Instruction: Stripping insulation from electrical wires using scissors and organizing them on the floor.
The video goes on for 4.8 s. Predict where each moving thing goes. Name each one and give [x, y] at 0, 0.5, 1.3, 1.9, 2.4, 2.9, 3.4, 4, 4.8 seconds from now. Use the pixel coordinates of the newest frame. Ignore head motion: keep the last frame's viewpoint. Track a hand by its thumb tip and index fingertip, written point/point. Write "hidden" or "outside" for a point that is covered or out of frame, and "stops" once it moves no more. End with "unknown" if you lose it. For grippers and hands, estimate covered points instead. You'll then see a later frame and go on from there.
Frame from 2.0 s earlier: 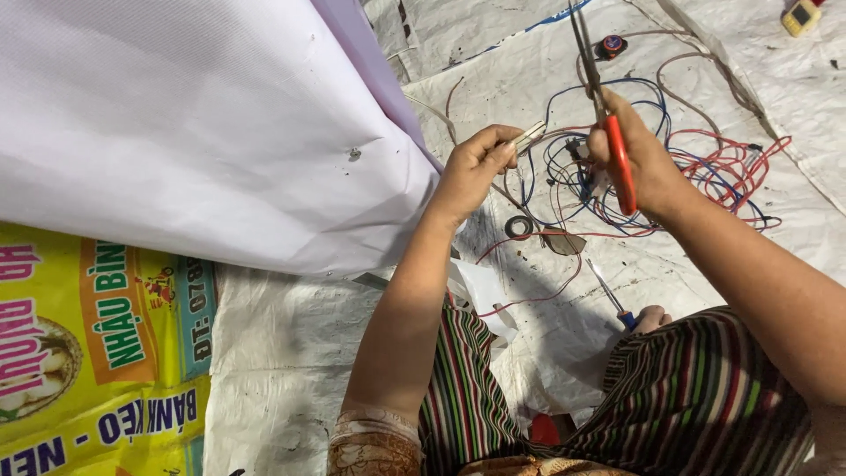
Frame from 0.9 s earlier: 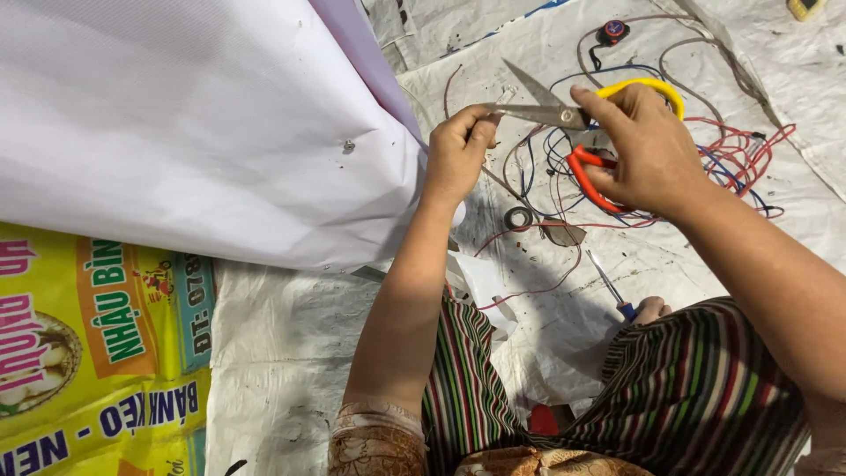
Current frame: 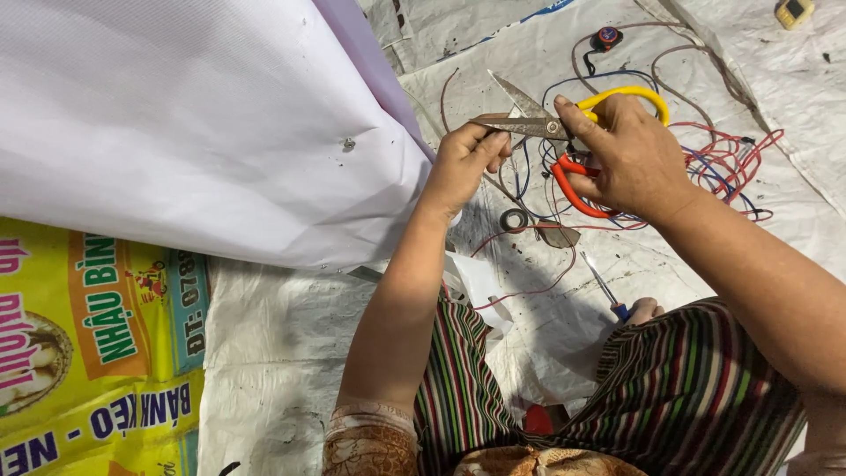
scissors with red and yellow handles: [566, 131] [563, 135] [552, 137] [532, 144] [577, 97] [591, 92] [591, 91] [592, 94] [585, 96]
flat white electrical cable: [502, 128] [500, 130] [491, 133] [496, 106] [525, 147] [524, 140] [526, 144] [538, 142] [530, 149]
left hand: [501, 139]/[509, 143] [501, 135]/[510, 139] [488, 139]/[500, 129] [491, 119]/[496, 107] [527, 154]/[534, 139] [527, 145]/[516, 131] [543, 157]/[530, 130] [539, 154]/[534, 137] [551, 156]/[526, 144]
right hand: [572, 166]/[560, 104] [566, 169]/[558, 112] [548, 176]/[543, 111] [539, 179]/[543, 123] [557, 139]/[554, 98] [576, 134]/[562, 86] [579, 140]/[559, 83] [574, 139]/[558, 86] [564, 147]/[556, 83]

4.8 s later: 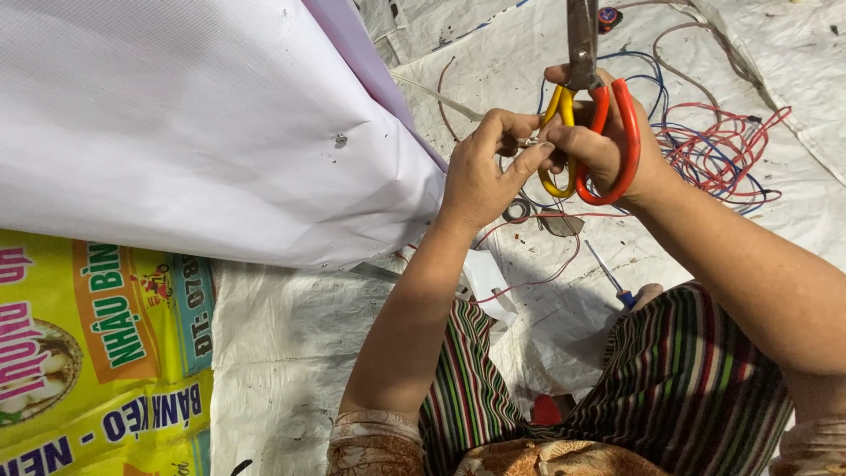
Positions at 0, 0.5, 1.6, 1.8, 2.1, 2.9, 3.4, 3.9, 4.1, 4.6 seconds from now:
left hand: [547, 149]/[522, 137] [519, 144]/[527, 125] [518, 146]/[515, 132] [530, 150]/[517, 131] [526, 143]/[515, 133] [530, 139]/[514, 137] stops
right hand: [561, 139]/[552, 73] [549, 126]/[551, 79] [559, 130]/[556, 71] [558, 135]/[553, 72] [554, 141]/[547, 78] [542, 143]/[534, 86] [552, 126]/[544, 88] [544, 136]/[544, 82] [543, 138]/[550, 77] [551, 139]/[553, 68]

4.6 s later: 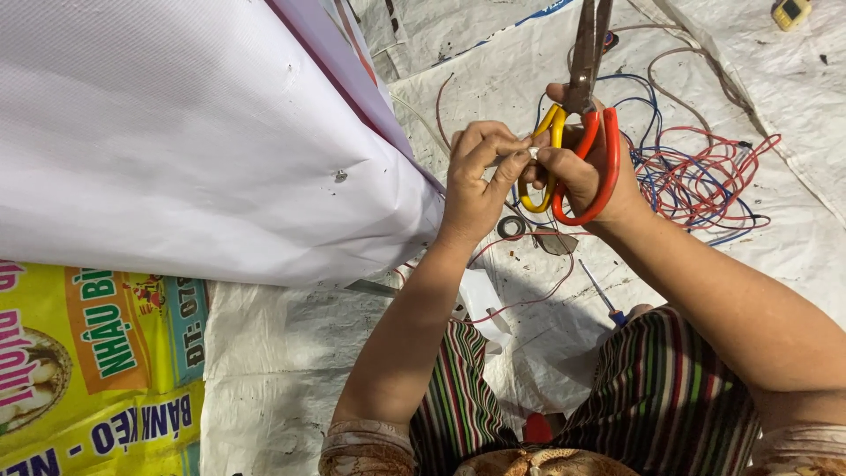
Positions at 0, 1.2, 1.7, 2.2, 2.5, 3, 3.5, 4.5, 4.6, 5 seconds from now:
scissors with red and yellow handles: [576, 106] [530, 138] [598, 100] [556, 132] [556, 133] [550, 137] [546, 132] [588, 113] stops
flat white electrical cable: [525, 153] [510, 151] [494, 147] [487, 142] [485, 140] [482, 144] [488, 139] [505, 133] [511, 136] [527, 156]
left hand: [528, 156]/[526, 149] [508, 174]/[496, 146] [494, 154]/[502, 151] [492, 151]/[496, 148] [486, 152]/[492, 148] [482, 150]/[489, 160] [486, 146]/[500, 147] [496, 149]/[512, 139] [502, 152]/[515, 144] [528, 175]/[528, 147]
right hand: [549, 159]/[551, 90] [525, 178]/[520, 115] [557, 148]/[574, 76] [567, 172]/[554, 104] [536, 182]/[549, 97] [555, 174]/[542, 107] [550, 168]/[542, 107] [572, 148]/[578, 88] [560, 161]/[568, 93] [560, 156]/[555, 101]

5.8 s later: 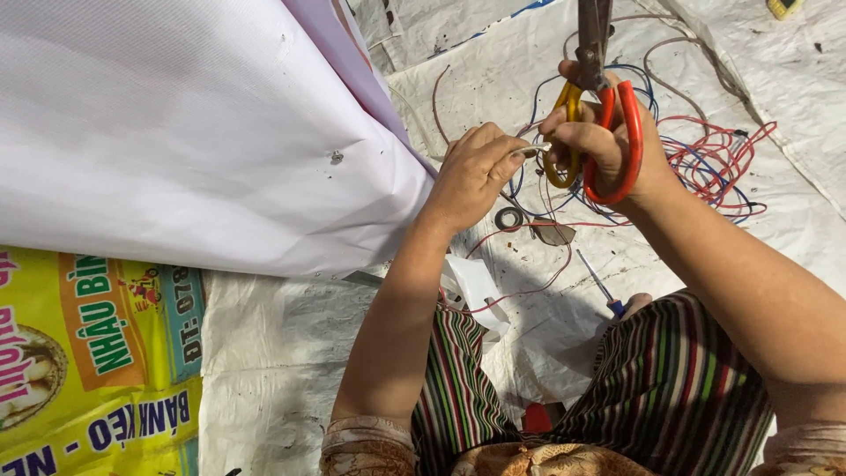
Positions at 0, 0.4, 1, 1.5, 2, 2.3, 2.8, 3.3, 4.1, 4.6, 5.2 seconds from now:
scissors with red and yellow handles: [592, 85] [583, 96] [570, 130] [552, 151] [593, 101] [564, 128] [555, 129] stops
flat white electrical cable: [527, 149] [524, 140] [517, 147] [517, 160] [512, 134] [482, 121] [487, 122] [488, 122] [481, 126] [484, 127] [475, 117]
left hand: [520, 157]/[528, 147] [521, 147]/[512, 148] [534, 157]/[506, 153] [536, 169]/[503, 167] [506, 140]/[505, 134] [480, 138]/[487, 124] [481, 137]/[494, 130] [482, 137]/[497, 133] [478, 131]/[497, 138] [479, 132]/[498, 138] [469, 127]/[486, 140]
right hand: [571, 134]/[565, 67] [552, 155]/[554, 76] [544, 160]/[557, 90] [533, 164]/[539, 112] [554, 151]/[579, 65] [573, 164]/[559, 95] [567, 154]/[549, 97] [563, 157]/[546, 96] [559, 159]/[542, 101] [559, 156]/[544, 106] [545, 159]/[541, 86]

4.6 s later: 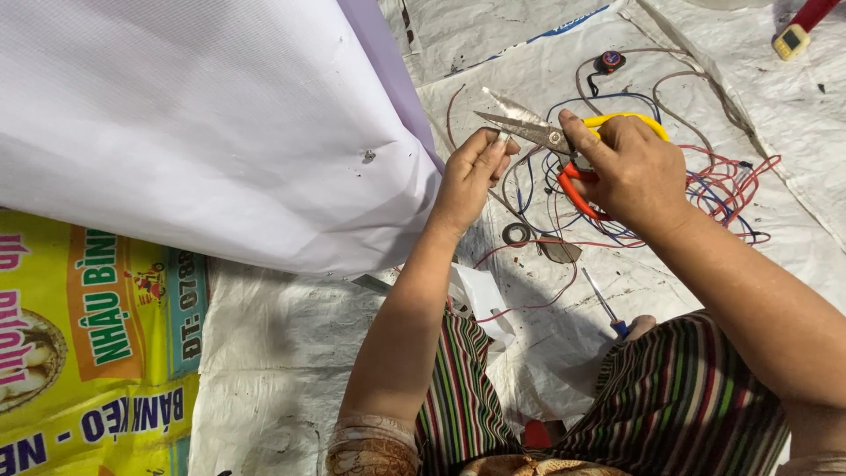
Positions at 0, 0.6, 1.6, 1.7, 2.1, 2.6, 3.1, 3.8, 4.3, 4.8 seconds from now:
scissors with red and yellow handles: [564, 141] [567, 138] [554, 147] [555, 146] [558, 146] [549, 152] [560, 140] [557, 143] [581, 135] [571, 139]
flat white electrical cable: [504, 136] [496, 126] [492, 122] [495, 122] [495, 128] [495, 120] [492, 119] [500, 126] [495, 124] [504, 130]
left hand: [499, 140]/[517, 147] [490, 135]/[506, 149] [511, 139]/[507, 118] [512, 140]/[506, 124] [507, 144]/[500, 129] [501, 139]/[502, 138] [502, 144]/[506, 120] [512, 146]/[504, 133] [493, 141]/[511, 136] [504, 151]/[507, 127]
right hand: [574, 169]/[563, 119] [561, 170]/[563, 100] [547, 189]/[558, 118] [550, 186]/[559, 115] [556, 181]/[560, 112] [535, 195]/[551, 125] [546, 188]/[564, 106] [549, 181]/[561, 110] [563, 173]/[580, 90] [582, 155]/[564, 103]

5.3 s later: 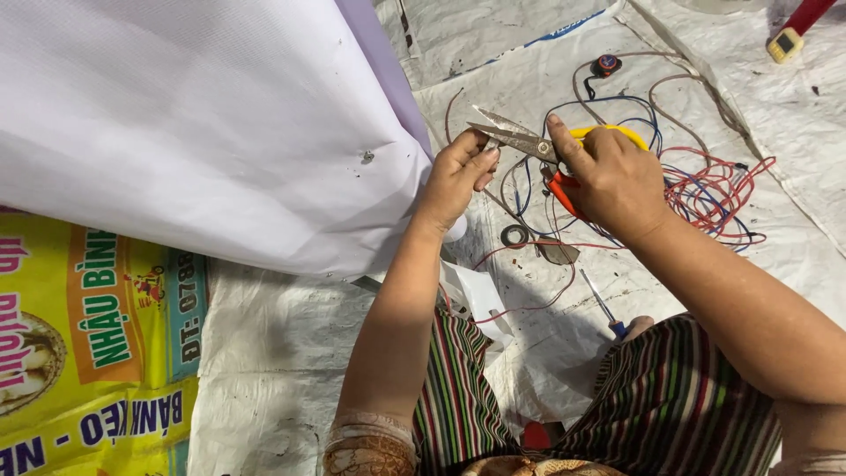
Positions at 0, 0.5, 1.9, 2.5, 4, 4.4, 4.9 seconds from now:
scissors with red and yellow handles: [553, 151] [561, 139] [576, 125] [593, 116] [580, 124] [573, 125] [570, 123]
flat white electrical cable: [492, 140] [485, 126] [493, 127] [535, 161] stops
left hand: [493, 151]/[501, 140] [482, 137]/[490, 111] [495, 137]/[498, 117] [533, 178]/[534, 150] [535, 167]/[527, 167] [528, 168]/[526, 169] [545, 172]/[520, 177]
right hand: [562, 166]/[550, 121] [550, 179]/[557, 103] [550, 162]/[572, 93] [563, 154]/[568, 99] [555, 165]/[551, 102] [552, 170]/[547, 106] [550, 169]/[540, 113]

